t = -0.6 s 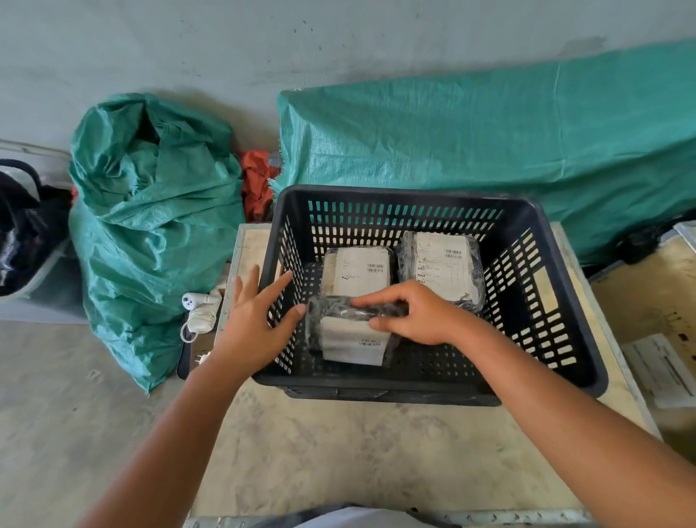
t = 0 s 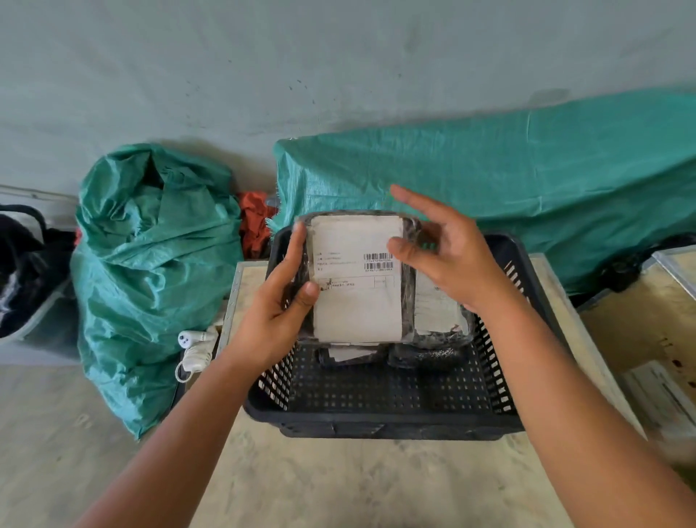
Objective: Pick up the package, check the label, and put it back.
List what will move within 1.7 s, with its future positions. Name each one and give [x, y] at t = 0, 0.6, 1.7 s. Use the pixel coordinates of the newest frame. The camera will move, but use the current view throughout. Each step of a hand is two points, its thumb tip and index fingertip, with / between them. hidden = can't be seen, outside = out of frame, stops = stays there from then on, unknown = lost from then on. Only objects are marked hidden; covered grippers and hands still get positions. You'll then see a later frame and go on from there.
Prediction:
black plastic-wrapped package with white label: [357, 279] [356, 286] [353, 299]
left hand: [314, 281]/[298, 226] [347, 296]/[325, 246] [338, 311]/[330, 274]
right hand: [387, 242]/[388, 192] [362, 327]/[376, 252] [343, 331]/[372, 275]

